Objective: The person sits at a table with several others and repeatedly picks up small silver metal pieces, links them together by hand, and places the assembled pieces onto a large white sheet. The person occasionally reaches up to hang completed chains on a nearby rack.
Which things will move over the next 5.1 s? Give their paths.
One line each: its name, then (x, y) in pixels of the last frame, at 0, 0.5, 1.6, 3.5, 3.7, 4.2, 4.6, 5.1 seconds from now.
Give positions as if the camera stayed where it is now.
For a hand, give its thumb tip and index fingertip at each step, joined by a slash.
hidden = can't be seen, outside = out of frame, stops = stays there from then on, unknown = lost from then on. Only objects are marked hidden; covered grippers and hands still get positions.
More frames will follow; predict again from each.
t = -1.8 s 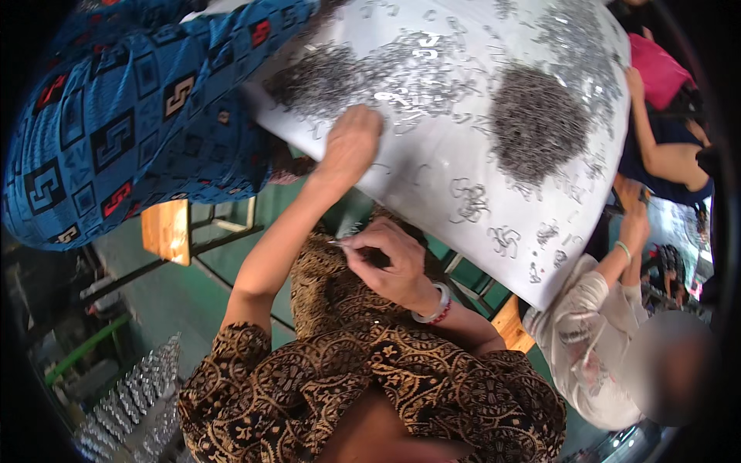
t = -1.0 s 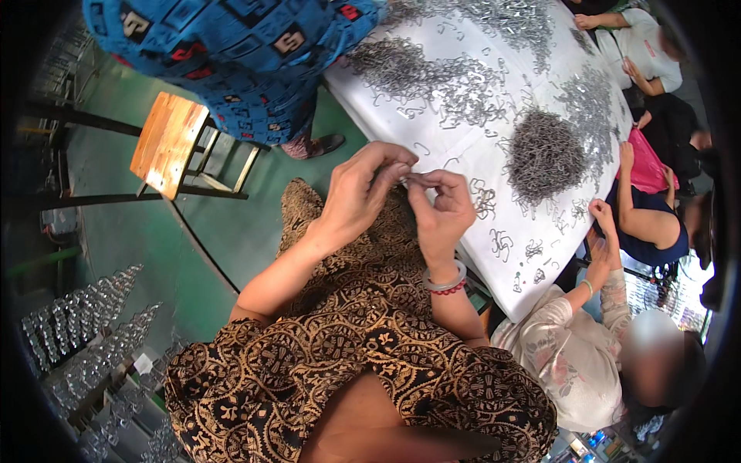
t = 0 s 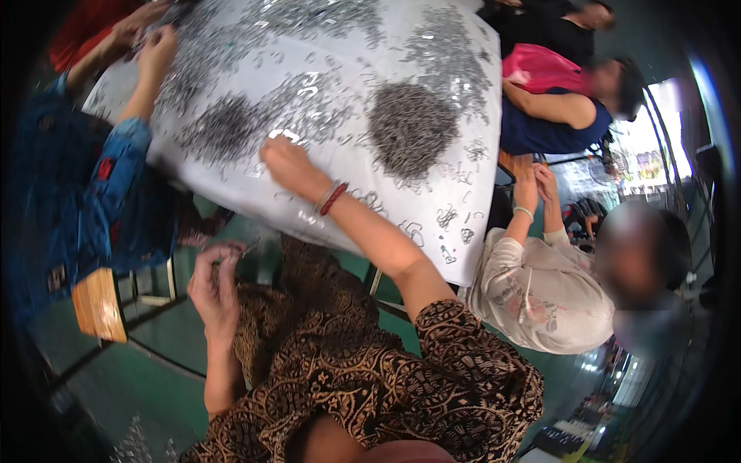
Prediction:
silver metal link chain: (249, 247) (261, 263) hidden (249, 249) (253, 253) stops
small silver metal hook: (265, 146) (266, 208) hidden hidden hidden hidden hidden hidden
small silver metal hook: hidden hidden hidden (290, 164) (260, 193) (252, 258) hidden hidden
left hand: (229, 254)/(229, 251) (256, 264)/(251, 258) (263, 155)/(267, 152) (231, 254)/(228, 254) (237, 251)/(236, 251) (250, 264)/(248, 259) (250, 217)/(246, 209) (269, 150)/(271, 146)
right hand: (273, 162)/(270, 162) (280, 204)/(272, 198) (259, 259)/(256, 253) (304, 164)/(297, 161) (268, 190)/(261, 178) (262, 261)/(259, 256) (270, 256)/(264, 248) (260, 258)/(256, 247)

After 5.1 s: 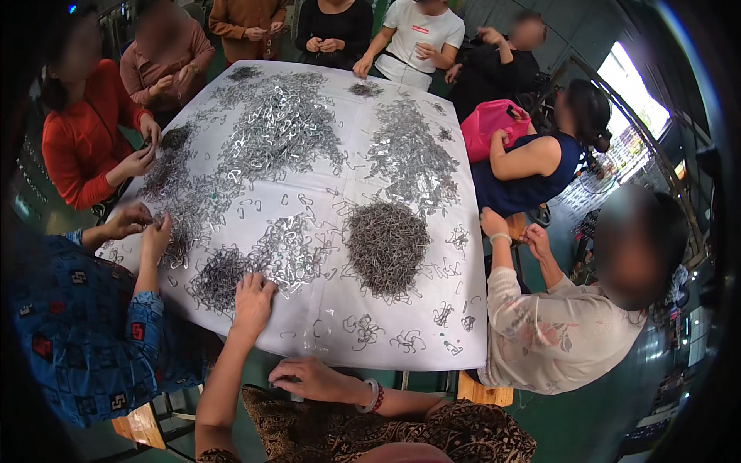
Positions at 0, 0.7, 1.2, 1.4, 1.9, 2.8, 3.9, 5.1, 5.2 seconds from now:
silver metal link chain: (273, 384) (250, 378) (263, 384) (264, 387) (261, 381) (261, 389) (257, 401) (260, 408) (260, 408)
left hand: (269, 292)/(270, 288) (243, 384)/(239, 383) (258, 383)/(255, 383) (258, 384)/(253, 386) (263, 384)/(256, 385) (253, 390)/(249, 393) (260, 405)/(253, 404) (259, 411)/(253, 412) (260, 412)/(253, 414)
right hand: (277, 385)/(272, 377) (263, 377)/(258, 370) (271, 382)/(264, 378) (299, 339)/(288, 324) (316, 272)/(315, 267) (308, 259)/(305, 255) (317, 277)/(315, 273) (308, 291)/(305, 286) (314, 288)/(311, 282)

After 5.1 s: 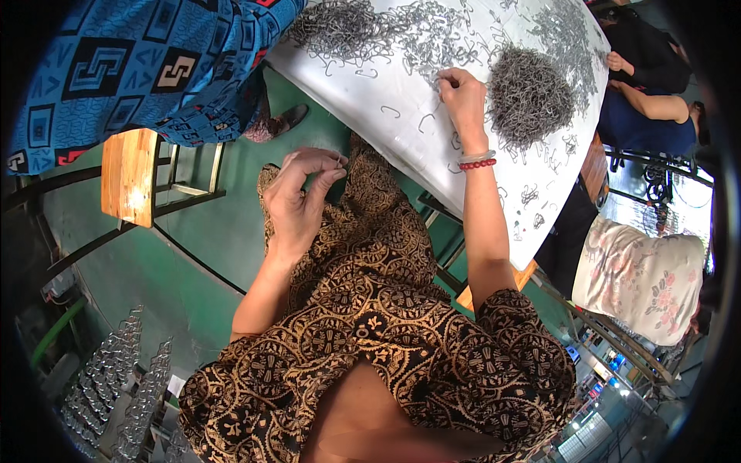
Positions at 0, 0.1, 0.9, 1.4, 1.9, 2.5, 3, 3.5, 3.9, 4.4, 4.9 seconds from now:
silver metal link chain: (344, 166) (343, 165) (361, 152) (352, 142) (341, 150) (375, 131) (409, 114) (402, 94) (382, 95) (371, 112) (379, 97)
small silver metal hook: (440, 75) (450, 70) (360, 125) (351, 131) hidden hidden hidden hidden hidden hidden hidden
small silver metal hook: hidden hidden hidden hidden hidden hidden hidden hidden (448, 87) (419, 80) (381, 78)
left hand: (339, 170)/(331, 167) (338, 173)/(330, 170) (352, 158)/(348, 149) (341, 154)/(337, 146) (358, 62)/(351, 63) (354, 34)/(350, 29) (406, 95)/(403, 85) (384, 88)/(384, 83) (368, 94)/(367, 92) (359, 110)/(357, 107) (375, 105)/(377, 103)
right hand: (443, 74)/(441, 69) (454, 74)/(451, 68) (376, 133)/(371, 124) (364, 143)/(359, 132) (352, 157)/(350, 143) (385, 125)/(381, 120) (414, 110)/(409, 107) (467, 85)/(464, 78) (457, 88)/(451, 82) (432, 90)/(433, 55) (392, 98)/(389, 61)

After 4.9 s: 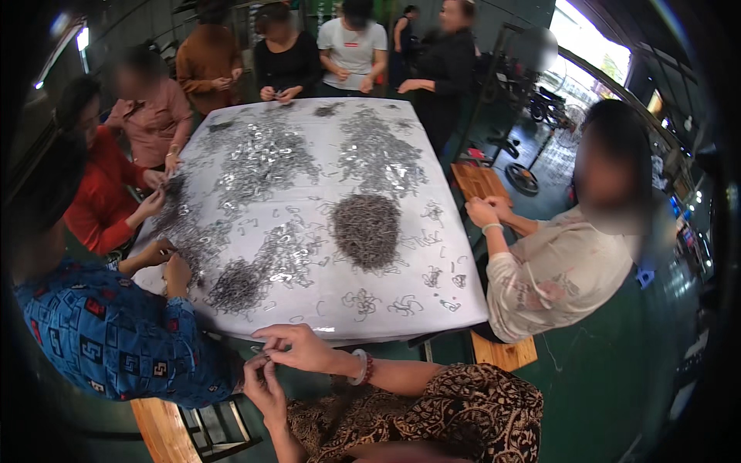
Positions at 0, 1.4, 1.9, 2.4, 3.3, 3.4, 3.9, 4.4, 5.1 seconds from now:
silver metal link chain: (264, 357) (284, 386) (274, 381) (285, 375) (277, 395) (277, 399) (281, 405) (286, 387) (282, 385)
left hand: (267, 360)/(267, 359) (257, 279)/(255, 279) (238, 273)/(235, 268) (234, 289)/(233, 280) (277, 331)/(278, 327) (287, 327)/(287, 322) (240, 321)/(236, 323) (281, 324)/(279, 324) (234, 297)/(236, 290)
right hand: (270, 353)/(254, 334) (292, 385)/(284, 378) (283, 378)/(271, 368) (290, 373)/(282, 365) (287, 390)/(278, 386) (288, 394)/(279, 389) (288, 401)/(281, 396) (291, 388)/(285, 382) (289, 383)/(283, 378)

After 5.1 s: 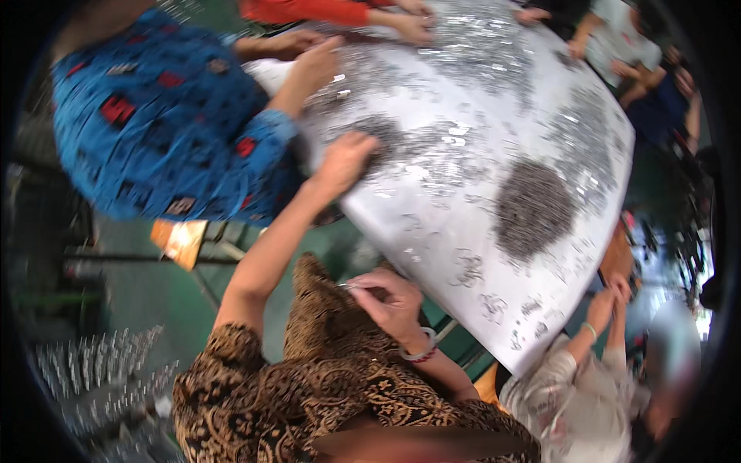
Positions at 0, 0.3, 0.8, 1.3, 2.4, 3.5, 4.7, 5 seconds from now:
silver metal link chain: (345, 286) (338, 279) (350, 262) (355, 266) (342, 250) (370, 271) (332, 299) (327, 281)
small silver metal hook: hidden hidden hidden hidden (456, 171) (383, 245) hidden hidden
left hand: (363, 153)/(372, 148) (346, 166)/(353, 159) (338, 266)/(334, 263) (339, 260)/(336, 256) (341, 248)/(341, 241) (362, 269)/(360, 264) (435, 180)/(436, 174) (433, 149)/(433, 146)
right hand: (353, 288)/(353, 281) (351, 285)/(351, 272) (357, 268)/(362, 251) (372, 268)/(373, 252) (460, 176)/(456, 169) (391, 244)/(395, 231) (339, 307)/(333, 296) (334, 302)/(328, 295)

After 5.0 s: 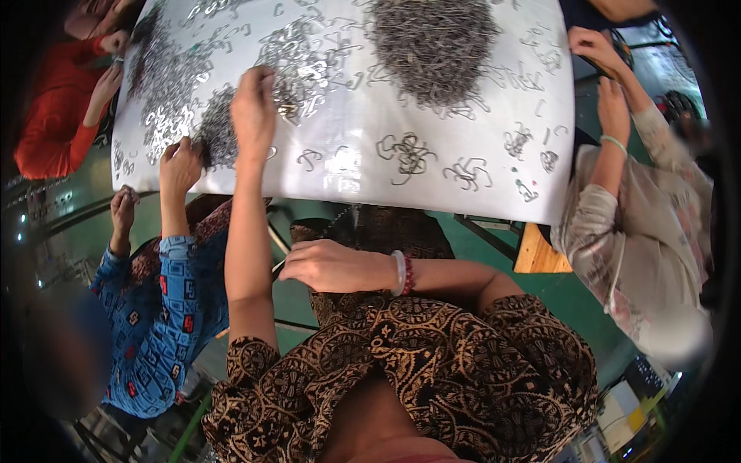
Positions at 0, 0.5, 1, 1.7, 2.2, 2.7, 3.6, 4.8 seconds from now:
silver metal link chain: (278, 267) (281, 257) (281, 246) hidden hidden hidden (301, 243) (260, 244)
left hand: (272, 78)/(270, 75) (283, 128)/(285, 120) (443, 146)/(439, 142) (330, 101)/(328, 97) (322, 63)/(317, 56) (277, 83)/(279, 77) (299, 107)/(295, 104) (224, 206)/(225, 197)
right hand: (297, 278)/(287, 277) (297, 262)/(288, 261) (300, 254)/(287, 245) (296, 254)/(290, 250) (293, 248)/(284, 248) (288, 250)/(287, 249) (310, 240)/(300, 238) (273, 246)/(265, 238)

